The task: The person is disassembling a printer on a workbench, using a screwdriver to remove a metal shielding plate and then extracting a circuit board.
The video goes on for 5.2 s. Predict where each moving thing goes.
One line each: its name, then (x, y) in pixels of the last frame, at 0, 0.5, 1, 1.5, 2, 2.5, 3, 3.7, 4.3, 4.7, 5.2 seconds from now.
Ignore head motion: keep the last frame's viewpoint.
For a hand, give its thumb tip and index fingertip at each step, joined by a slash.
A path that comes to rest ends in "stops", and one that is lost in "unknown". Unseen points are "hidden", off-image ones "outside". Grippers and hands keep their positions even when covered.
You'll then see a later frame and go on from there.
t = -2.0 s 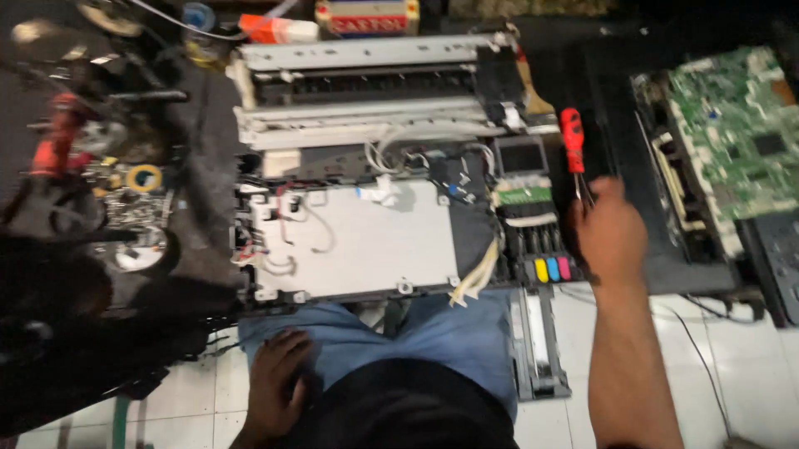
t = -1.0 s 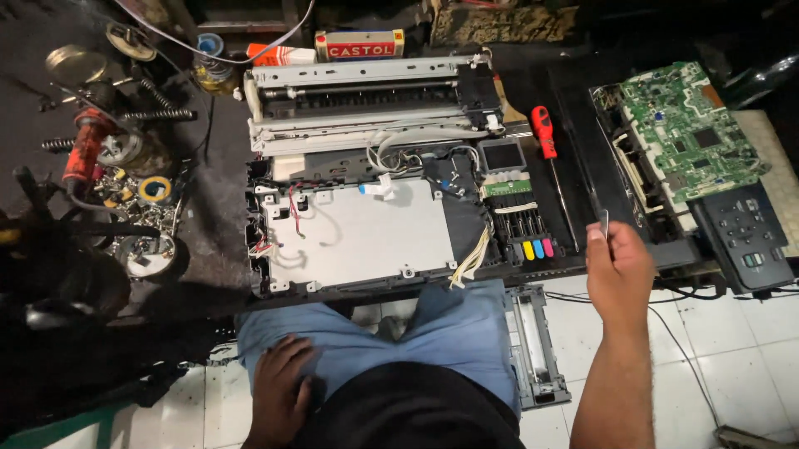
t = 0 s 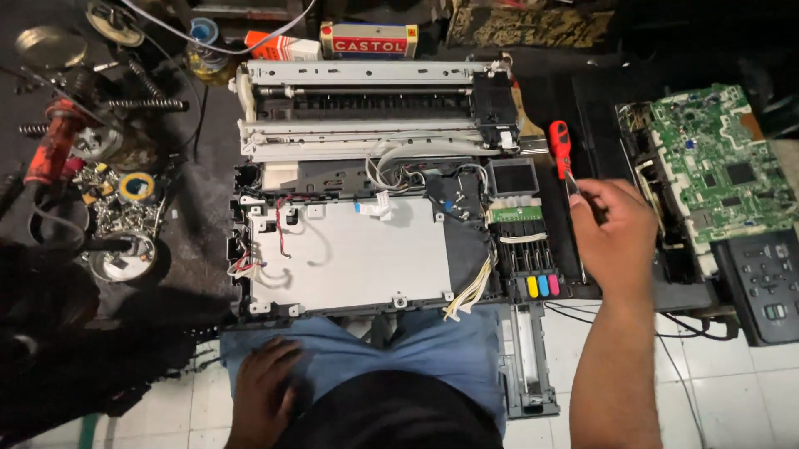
metal tweezers: (576, 186) (475, 253) (480, 249) (476, 302) (412, 332) (415, 315) (444, 299) (406, 323) (407, 333) (395, 327) (392, 344)
left hand: (296, 386)/(303, 355) (316, 372)/(321, 343) (297, 374)/(305, 354) (275, 382)/(291, 366) (291, 272)/(254, 236) (263, 223)/(257, 224) (288, 228)/(274, 228) (251, 214)/(260, 213) (255, 208)/(253, 208) (255, 235)/(253, 235) (249, 258)/(256, 244)
right hand: (579, 198)/(575, 184) (485, 262)/(484, 258) (505, 256)/(501, 243) (460, 275)/(478, 293) (401, 315)/(396, 300) (406, 298)/(413, 310) (426, 284)/(396, 281) (404, 308)/(402, 307) (406, 298)/(404, 297) (393, 296)/(403, 306) (404, 292)/(378, 300)

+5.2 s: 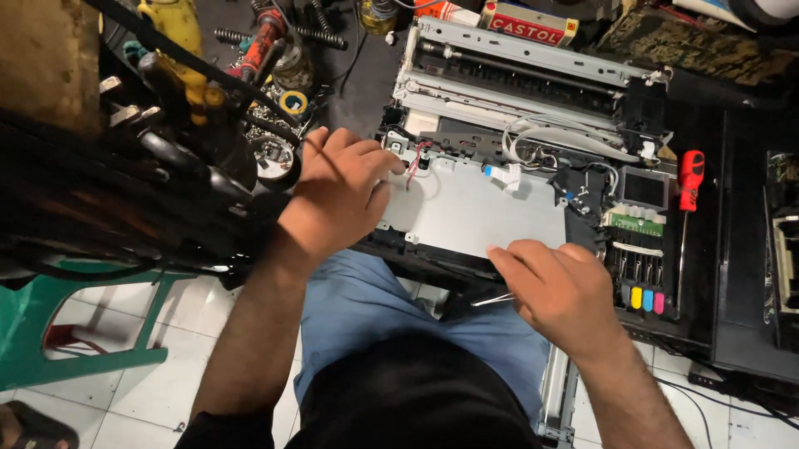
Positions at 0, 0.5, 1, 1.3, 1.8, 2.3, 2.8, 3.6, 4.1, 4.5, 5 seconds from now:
metal tweezers: (497, 299) (485, 301) (493, 301) (551, 310) (696, 333) outside (704, 170) (686, 195) hidden hidden hidden
grey metal shielding plate: (472, 208) (472, 211) (468, 218) (484, 224) (634, 146) outside (771, 144) (717, 148) (701, 173) (691, 177) (704, 173)
left hand: (384, 186)/(394, 175) (373, 164)/(379, 157) (370, 158)/(380, 158) (370, 166)/(382, 159) (391, 182)/(398, 161) (402, 306)/(418, 324) (394, 324)/(414, 339) (388, 325)/(404, 333) (360, 322)/(379, 330) (335, 347)/(351, 329) (340, 341)/(355, 324)
right hand: (524, 256)/(496, 256) (498, 268)/(490, 261) (516, 270)/(493, 255) (571, 275)/(541, 260) (777, 207)/(759, 206) outside (765, 202)/(755, 188) (675, 205)/(713, 192) (732, 137)/(759, 135) (731, 141)/(741, 144) (752, 143)/(761, 144)

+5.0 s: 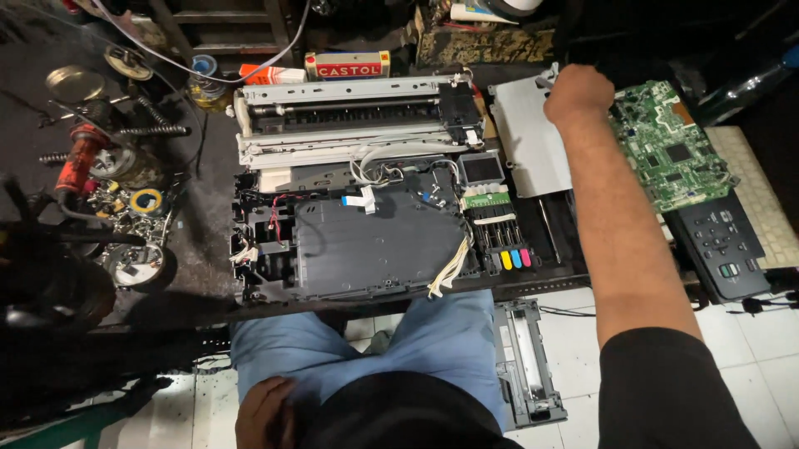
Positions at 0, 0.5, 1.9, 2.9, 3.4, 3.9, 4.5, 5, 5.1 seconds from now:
left hand: (286, 408)/(296, 385) (291, 422)/(298, 391) (291, 433)/(313, 385) (273, 445)/(297, 399) outside/(291, 402) outside/(294, 406) outside/(292, 417) (391, 269)/(331, 190) (412, 277)/(339, 188)
right hand: (558, 101)/(565, 100) (506, 161)/(498, 167) (399, 418)/(421, 403) (517, 335)/(516, 335) unknown

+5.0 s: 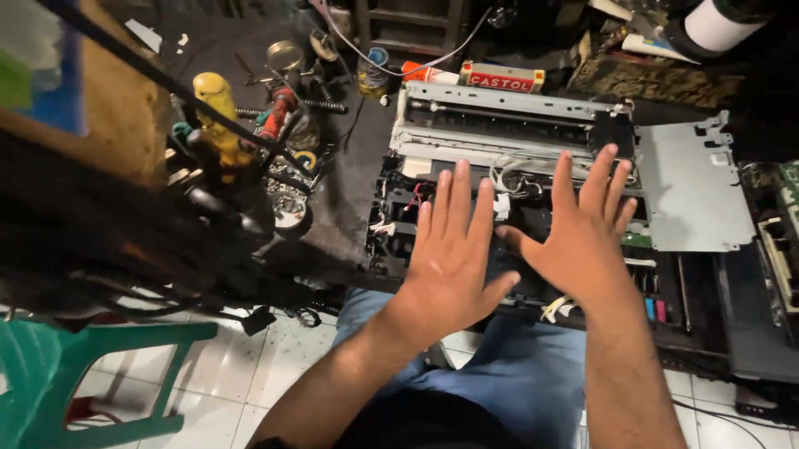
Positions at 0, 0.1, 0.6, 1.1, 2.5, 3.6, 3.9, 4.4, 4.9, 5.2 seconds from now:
left hand: (515, 277)/(488, 186) (533, 291)/(494, 187) (527, 295)/(505, 204) (555, 301)/(513, 202) (530, 279)/(481, 193) (490, 366)/(520, 360) (404, 389)/(419, 367) (355, 386)/(368, 366) (368, 326)/(314, 291) (374, 274)/(341, 237)
right hand: (502, 228)/(569, 155) (516, 236)/(584, 161) (525, 258)/(590, 187) (528, 261)/(588, 196) unknown

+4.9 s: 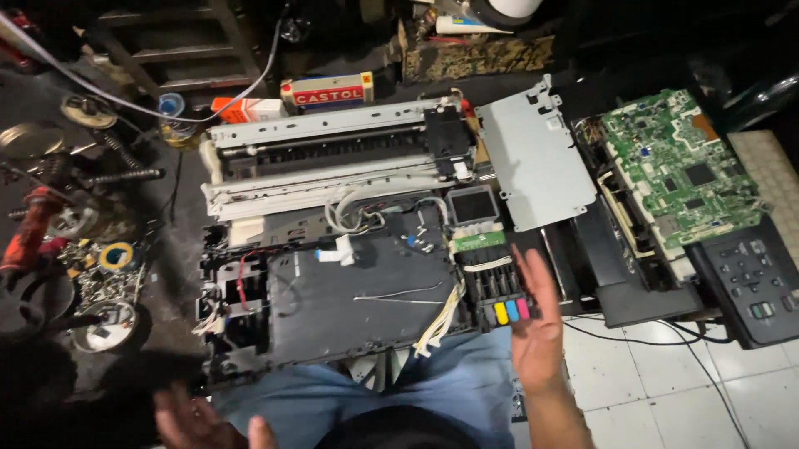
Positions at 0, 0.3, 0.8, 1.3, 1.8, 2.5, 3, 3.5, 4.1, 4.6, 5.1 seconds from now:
red-handled screwdriver: (546, 242) (546, 242) (543, 239) (556, 227) (575, 295) (619, 334) (556, 323) (554, 336) (576, 301) (525, 274) (528, 342)
left hand: (253, 417)/(166, 413) (224, 374)/(160, 357) (237, 374)/(186, 346) (241, 376)/(200, 351) (229, 372)/(209, 360) (221, 365)/(214, 352) (219, 359)/(219, 351) (215, 374)/(215, 356) outside/(277, 432) outside/(284, 420) outside/(284, 416)
right hand: (558, 332)/(534, 253) (564, 302)/(560, 277) (560, 274)/(559, 270) (565, 317)/(562, 313) (631, 395)/(618, 400) (565, 325)/(564, 290) (518, 332)/(528, 287) (518, 340)/(513, 319) (581, 313)/(560, 308) (543, 291)/(541, 261) (532, 263)/(523, 262)

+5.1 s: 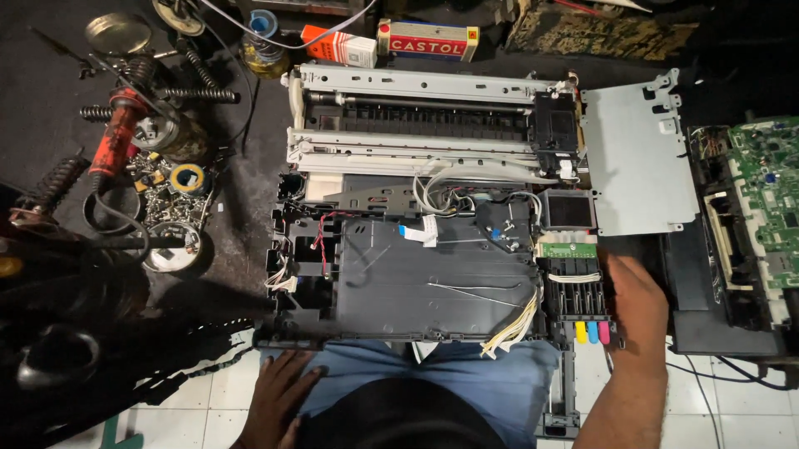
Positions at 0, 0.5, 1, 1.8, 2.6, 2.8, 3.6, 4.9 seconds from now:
right hand: (607, 272)/(597, 268) (561, 273)/(554, 257) (488, 228)/(462, 220) (589, 245)/(582, 223) (642, 299)/(620, 260) (629, 299)/(611, 263) (522, 394)/(516, 302) (572, 332)/(556, 227)

